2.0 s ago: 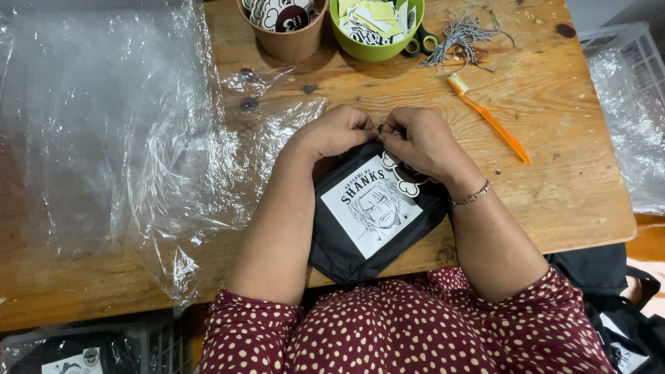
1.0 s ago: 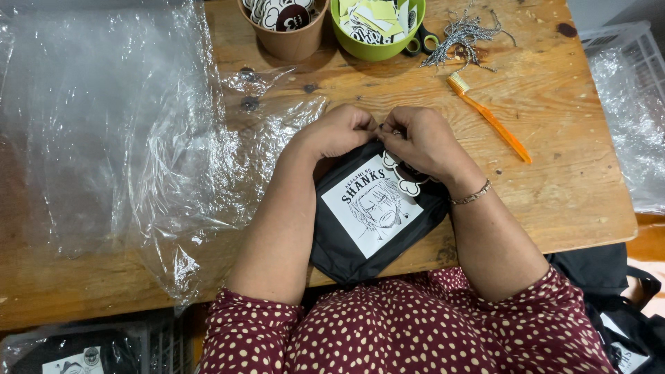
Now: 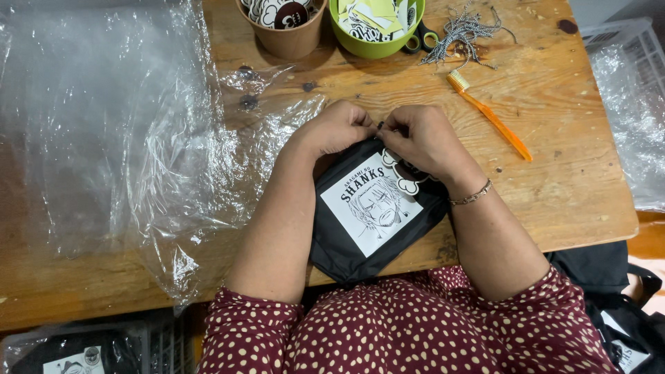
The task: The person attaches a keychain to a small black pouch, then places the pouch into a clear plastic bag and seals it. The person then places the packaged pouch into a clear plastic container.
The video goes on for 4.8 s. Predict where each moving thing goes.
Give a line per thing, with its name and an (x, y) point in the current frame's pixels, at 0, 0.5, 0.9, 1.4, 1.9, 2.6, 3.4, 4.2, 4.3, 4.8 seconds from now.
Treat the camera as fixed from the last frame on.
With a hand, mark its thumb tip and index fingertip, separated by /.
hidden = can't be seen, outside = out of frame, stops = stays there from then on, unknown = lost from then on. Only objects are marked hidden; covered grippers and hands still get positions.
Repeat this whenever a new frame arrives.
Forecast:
left hand: (379, 131)/(371, 138) (375, 130)/(369, 138) (368, 128)/(366, 138) (371, 121)/(372, 125) (372, 120)/(366, 125) (372, 119)/(366, 125) (377, 125)/(372, 129) (374, 119)/(366, 131) (375, 120)/(366, 127) (376, 115)/(371, 119)
right hand: (384, 137)/(384, 134) (382, 134)/(382, 130) (382, 135)/(384, 133) (382, 122)/(381, 119) (377, 125)/(378, 121) (378, 126)/(382, 124) (375, 127)/(383, 124) (390, 142)/(387, 134) (393, 144)/(390, 136) (414, 152)/(408, 143)

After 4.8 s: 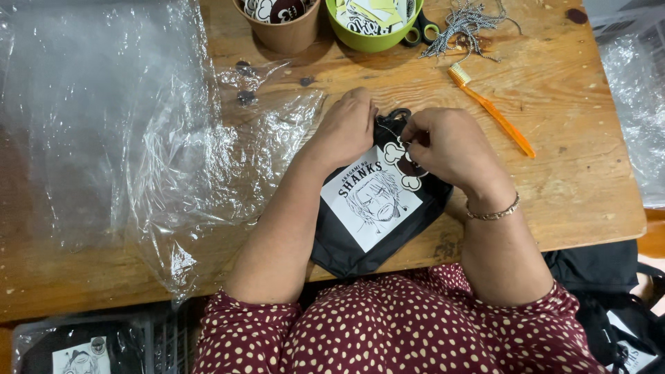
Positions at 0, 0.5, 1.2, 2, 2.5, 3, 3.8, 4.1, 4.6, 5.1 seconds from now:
skull and crossbones keychain tag: (410, 164) (402, 161) (400, 152) stops
left hand: (373, 110)/(368, 115) (374, 106)/(370, 117) (374, 105)/(371, 118) (379, 104)/(376, 114) (386, 119)/(381, 116) (384, 127)/(384, 107) (381, 115)/(384, 115) (374, 110)/(379, 114) (371, 111)/(376, 117) (379, 113)/(381, 110)
right hand: (412, 148)/(406, 139) (393, 145)/(387, 134) (393, 122)/(394, 121) (383, 122)/(382, 119) (387, 109)/(389, 113) (386, 120)/(390, 110) (385, 115)/(384, 108) (385, 129)/(384, 121) (383, 118)/(387, 112) (383, 118)/(394, 111)

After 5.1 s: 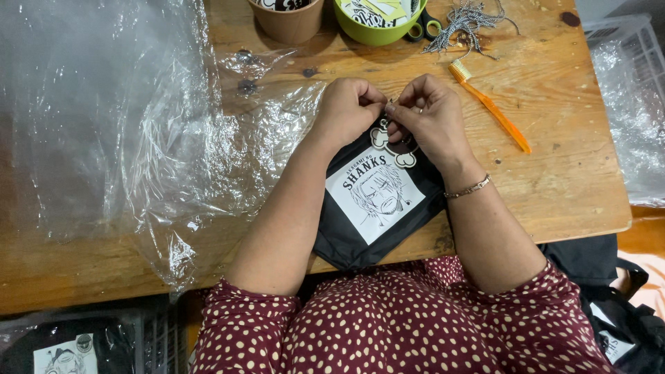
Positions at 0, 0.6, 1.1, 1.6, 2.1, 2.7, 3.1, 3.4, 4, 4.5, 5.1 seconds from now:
left hand: (383, 106)/(385, 102) (378, 108)/(385, 88) (380, 101)/(385, 94) (385, 110)/(385, 107) (391, 113)/(385, 113) (383, 124)/(385, 114) (380, 120)/(386, 116) (384, 123)/(386, 117) (383, 104)/(390, 108) (384, 105)/(384, 109) (382, 102)/(382, 111)
right hand: (388, 110)/(400, 103) (386, 115)/(386, 111) (382, 107)/(386, 109) (389, 109)/(387, 107) (391, 107)/(392, 106) (386, 116)/(388, 110) (391, 115)/(386, 109) (393, 113)/(389, 112) (388, 104)/(386, 107) stops

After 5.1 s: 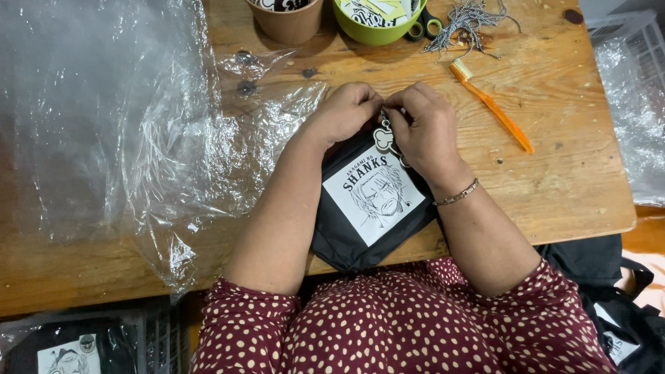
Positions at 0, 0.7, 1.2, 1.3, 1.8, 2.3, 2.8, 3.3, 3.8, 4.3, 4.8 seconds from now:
black pouch with Shanks print: (375, 195) (376, 195) (377, 194) (377, 195) (379, 199) (377, 208) (370, 189) (375, 175) (375, 173) (375, 168) (372, 161)
skull and crossbones keychain tag: (401, 140) (402, 138) (402, 138) (402, 137) (408, 143) (409, 144) (407, 136) (410, 114) stops
orange toothbrush: (494, 105) (494, 105) (494, 105) (494, 105) (494, 105) (494, 105) (494, 105) (491, 103) (487, 81) (441, 134) (428, 170)
left hand: (382, 102)/(383, 110) (377, 99)/(378, 110) (378, 97)/(377, 108) (379, 96)/(376, 103) (393, 120)/(386, 125) (396, 162)/(378, 136) (409, 200)/(380, 147) (383, 142)/(385, 138) (374, 135)/(359, 128) (371, 130)/(362, 118) (357, 122)/(361, 105)
right hand: (386, 109)/(386, 105) (398, 122)/(398, 113) (394, 127)/(400, 120) (393, 123)/(401, 114) (401, 110)/(416, 107) (405, 126)/(418, 123) (417, 115)/(425, 117) (499, 107)/(489, 105) (482, 74)/(484, 74) (423, 136)/(424, 129) (411, 176)/(411, 165)

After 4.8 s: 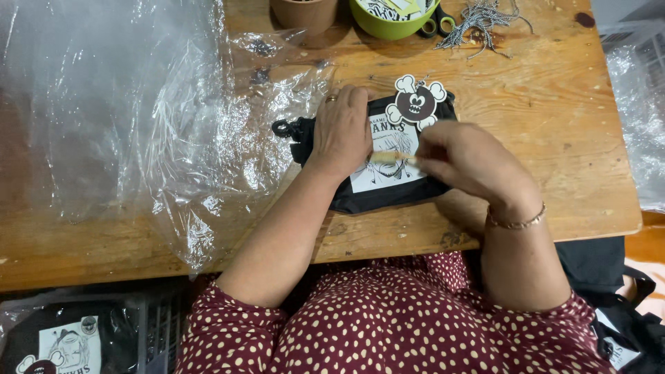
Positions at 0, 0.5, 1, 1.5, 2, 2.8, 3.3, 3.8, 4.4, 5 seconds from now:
black pouch with Shanks print: (380, 154) (377, 154) (380, 153) (378, 152) (379, 153) (380, 152) (380, 153) (384, 148) (375, 134) (377, 134)
skull and crossbones keychain tag: (416, 103) (412, 97) (433, 104) (422, 97) (423, 88) stops
orange toothbrush: (436, 163) (428, 122) (460, 145) (452, 128) (464, 138) (454, 162) (406, 192) (413, 197) (407, 187) (437, 172)
left hand: (367, 115)/(371, 98) (372, 101)/(371, 101) (372, 110)/(375, 96) (386, 127)/(375, 105) (383, 122)/(373, 105) (376, 117)/(391, 94) (383, 107)/(384, 76) (395, 111)/(392, 75) (390, 111)/(382, 66) (389, 120)/(389, 105)
right hand: (418, 168)/(419, 158) (383, 132)/(405, 99) (440, 155)/(444, 150) (418, 130)/(439, 97) (447, 128)/(441, 121) (449, 173)/(444, 155) (403, 198)/(393, 176) (400, 197)/(395, 180) (403, 194)/(397, 177) (434, 180)/(429, 167)

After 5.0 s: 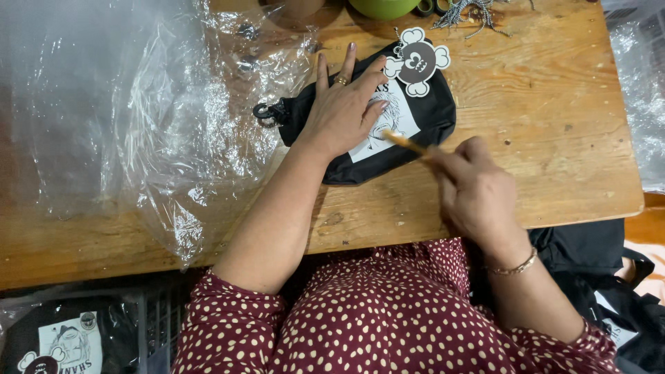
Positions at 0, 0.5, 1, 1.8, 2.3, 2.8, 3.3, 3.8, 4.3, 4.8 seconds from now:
black pouch with Shanks print: (372, 119) (372, 121) (372, 120) (371, 120) (372, 124) (375, 130) (375, 129) (375, 131) (373, 143) (365, 131)
skull and crossbones keychain tag: (417, 62) (417, 62) (417, 62) (417, 62) (417, 62) (417, 62) (417, 62) (434, 82) (437, 144) (423, 128)
orange toothbrush: (434, 157) (398, 173) (399, 173) (432, 159) (470, 155) (510, 103) (511, 88) stops
left hand: (384, 104)/(384, 89) (378, 83)/(386, 81) (380, 83)/(387, 80) (382, 89)/(386, 84) (393, 121)/(390, 88) (394, 135)/(395, 101) (397, 142)/(385, 89) (397, 143)/(396, 88) (386, 130)/(370, 92) (372, 108)/(348, 77)
right hand: (431, 166)/(426, 152) (392, 179)/(386, 164) (392, 179)/(387, 164) (428, 165)/(422, 147) (465, 160)/(457, 147) (507, 107)/(511, 96) (458, 67)/(462, 49) (422, 96)/(434, 45) (413, 148)/(434, 109) (425, 62)/(424, 55)

